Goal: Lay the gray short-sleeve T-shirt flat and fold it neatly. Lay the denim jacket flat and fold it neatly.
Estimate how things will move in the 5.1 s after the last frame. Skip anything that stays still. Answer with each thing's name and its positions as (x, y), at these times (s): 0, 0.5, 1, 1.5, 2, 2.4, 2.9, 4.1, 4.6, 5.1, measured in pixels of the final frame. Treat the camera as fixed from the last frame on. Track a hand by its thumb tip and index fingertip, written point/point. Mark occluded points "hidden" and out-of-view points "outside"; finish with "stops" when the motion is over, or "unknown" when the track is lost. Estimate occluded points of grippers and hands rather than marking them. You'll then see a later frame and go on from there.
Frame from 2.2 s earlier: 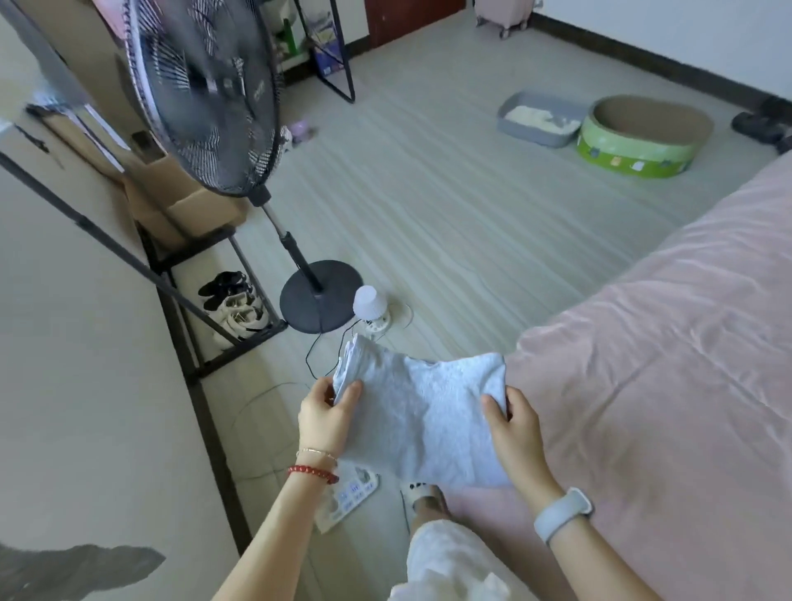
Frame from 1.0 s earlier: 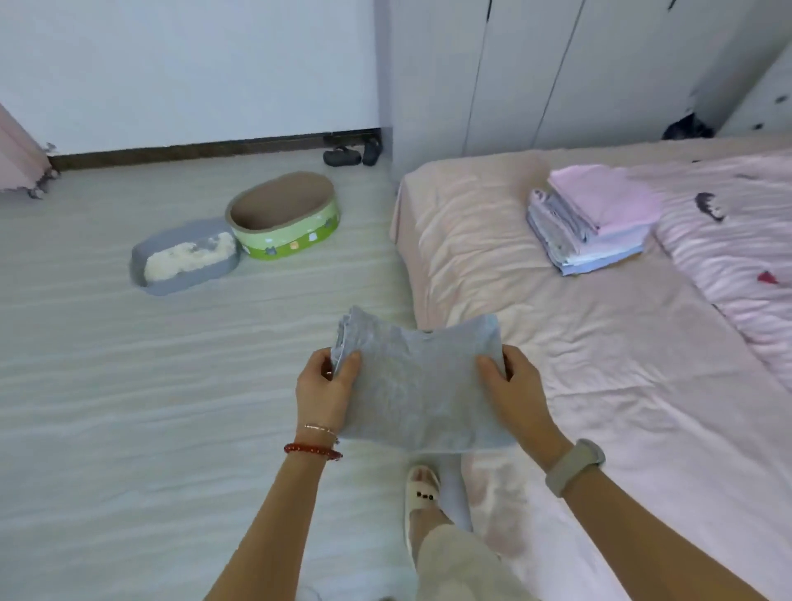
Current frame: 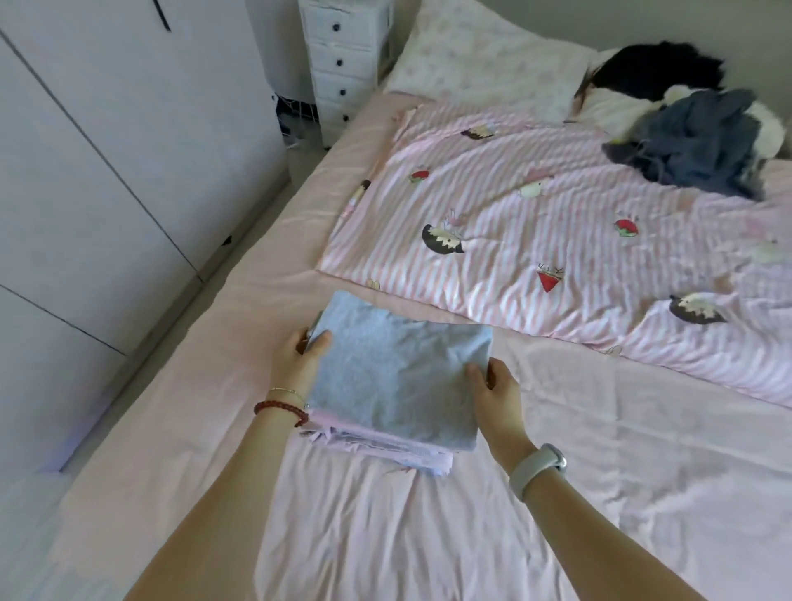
left hand: (328, 333)/(326, 340) (329, 356)/(324, 346) (387, 349)/(379, 317) outside/(714, 595) outside outside outside outside (789, 172)/(765, 174) (738, 185)/(738, 190)
right hand: (471, 367)/(473, 380) (467, 372)/(470, 370) (442, 374)/(447, 338) outside unknown

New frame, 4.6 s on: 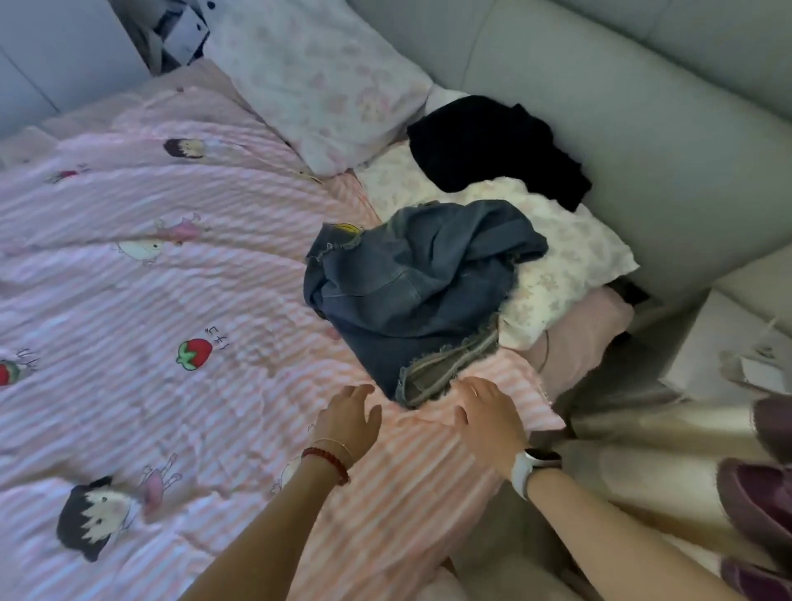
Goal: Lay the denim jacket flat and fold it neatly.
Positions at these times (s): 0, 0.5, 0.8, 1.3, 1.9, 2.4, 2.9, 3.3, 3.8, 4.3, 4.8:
blue denim jacket: (418, 291) (424, 283) (411, 271) (247, 573) (270, 530) (252, 553) outside outside outside hidden (182, 510)
left hand: (377, 400)/(372, 382) (398, 372)/(401, 378) (329, 345)/(336, 348) outside (229, 563)/(224, 546) (166, 583)/(179, 577) outside outside outside unknown
right hand: (456, 398)/(449, 374) (455, 341)/(443, 323) (421, 326)/(412, 309) outside (302, 455)/(320, 409) (248, 484)/(233, 468) (218, 493)/(202, 471) (207, 536)/(209, 508) outside outside (178, 375)/(179, 345)

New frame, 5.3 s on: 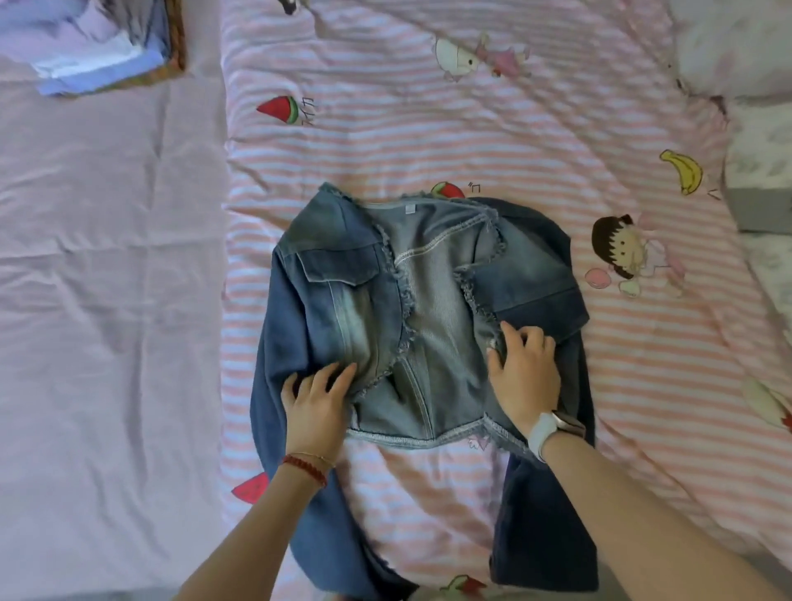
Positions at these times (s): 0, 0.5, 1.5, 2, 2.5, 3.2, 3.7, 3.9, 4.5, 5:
blue denim jacket: (427, 322) (425, 334) (414, 335) (422, 338) (429, 338) (438, 335) (408, 327) (390, 321) (396, 323) (537, 311)
left hand: (331, 399)/(346, 370) (305, 421)/(267, 386) (313, 411)/(299, 394) (307, 375)/(343, 374) (328, 389)/(321, 409) (400, 403)/(396, 358) (365, 353)/(375, 349) (382, 360)/(378, 361) (486, 389)/(469, 353) (672, 344)/(656, 300)
right hand: (492, 349)/(508, 326) (383, 362)/(413, 355) (411, 358)/(420, 353) (434, 300)/(441, 299) (440, 344)/(447, 321) (505, 322)/(511, 314) (416, 240)/(405, 223) (508, 325)/(510, 303) (588, 426)/(576, 430) outside

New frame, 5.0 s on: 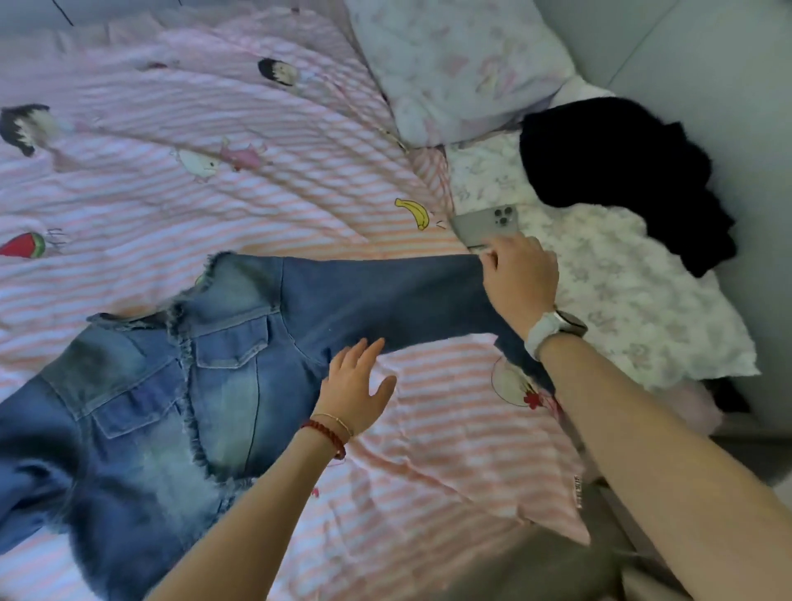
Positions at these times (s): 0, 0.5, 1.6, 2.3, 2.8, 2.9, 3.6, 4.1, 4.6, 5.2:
blue denim jacket: (204, 397) (203, 406) (220, 412) (251, 393) (249, 394) (249, 394) (252, 372) (252, 367) (261, 357) (246, 363)
left hand: (390, 372)/(378, 335) (247, 466)/(209, 480) (223, 446)/(233, 453) (276, 401)/(279, 410) (253, 400)/(241, 403) (257, 359)/(239, 352) (262, 247)/(260, 250) (389, 295)/(374, 260) (397, 305)/(385, 257) (225, 230)/(248, 236)
right hand: (488, 246)/(487, 243) (339, 431)/(336, 410) (338, 347)/(369, 336) (407, 362)/(416, 351) (399, 358)/(401, 335) (376, 338)/(390, 320) (379, 314)/(394, 320) (455, 322)/(466, 312) (508, 349)/(494, 359) (354, 260)/(361, 263)

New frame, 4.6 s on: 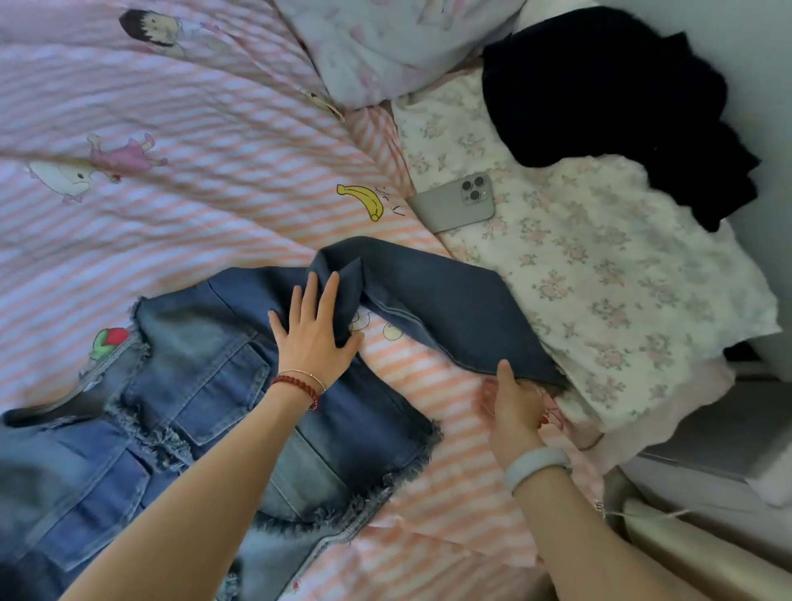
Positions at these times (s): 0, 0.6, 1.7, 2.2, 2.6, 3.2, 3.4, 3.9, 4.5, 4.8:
blue denim jacket: (186, 446) (113, 543) (128, 533) (188, 482) (190, 470) (187, 481) (168, 502) (179, 495) (169, 500) (162, 515)
left hand: (358, 328)/(332, 271) (55, 314)/(100, 312) (103, 600)/(26, 592) (226, 325)/(224, 343) (209, 340)/(201, 376) (122, 509)/(102, 511) (75, 539)/(62, 567) outside outside outside
right hand: (501, 361)/(485, 376) (268, 323)/(279, 327) (328, 392)/(333, 345) (358, 346)/(350, 336) (368, 354)/(350, 322) (259, 463)/(259, 471) (213, 481)/(217, 500) (172, 555)/(173, 527) outside outside

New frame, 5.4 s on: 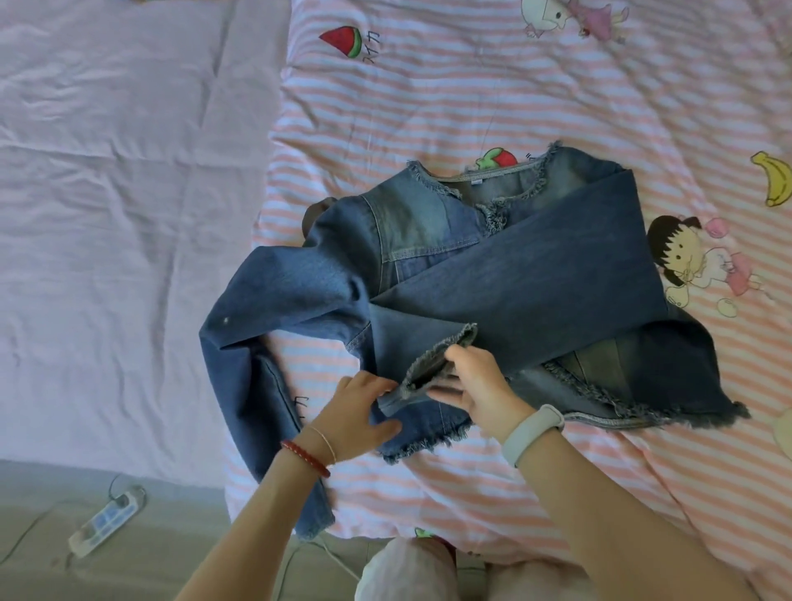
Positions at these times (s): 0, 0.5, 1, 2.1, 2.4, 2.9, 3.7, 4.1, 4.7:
blue denim jacket: (501, 297) (499, 301) (496, 302) (472, 304) (464, 306) (462, 306) (433, 311) (464, 310) (471, 312)
left hand: (396, 416)/(397, 386) (326, 403)/(319, 401) (384, 370)/(381, 349) (155, 403)/(189, 418) (111, 404)/(102, 414) (99, 355)/(96, 362) (214, 385)/(233, 372) (232, 376)/(225, 352) (418, 252)/(409, 257)
right hand: (440, 352)/(430, 352) (408, 385)/(395, 364) (459, 321)/(452, 327) (304, 348)/(296, 318) (311, 354)/(298, 329) (323, 362)/(301, 349) (298, 358)/(281, 362) (296, 408)/(314, 402) (498, 278)/(481, 290)

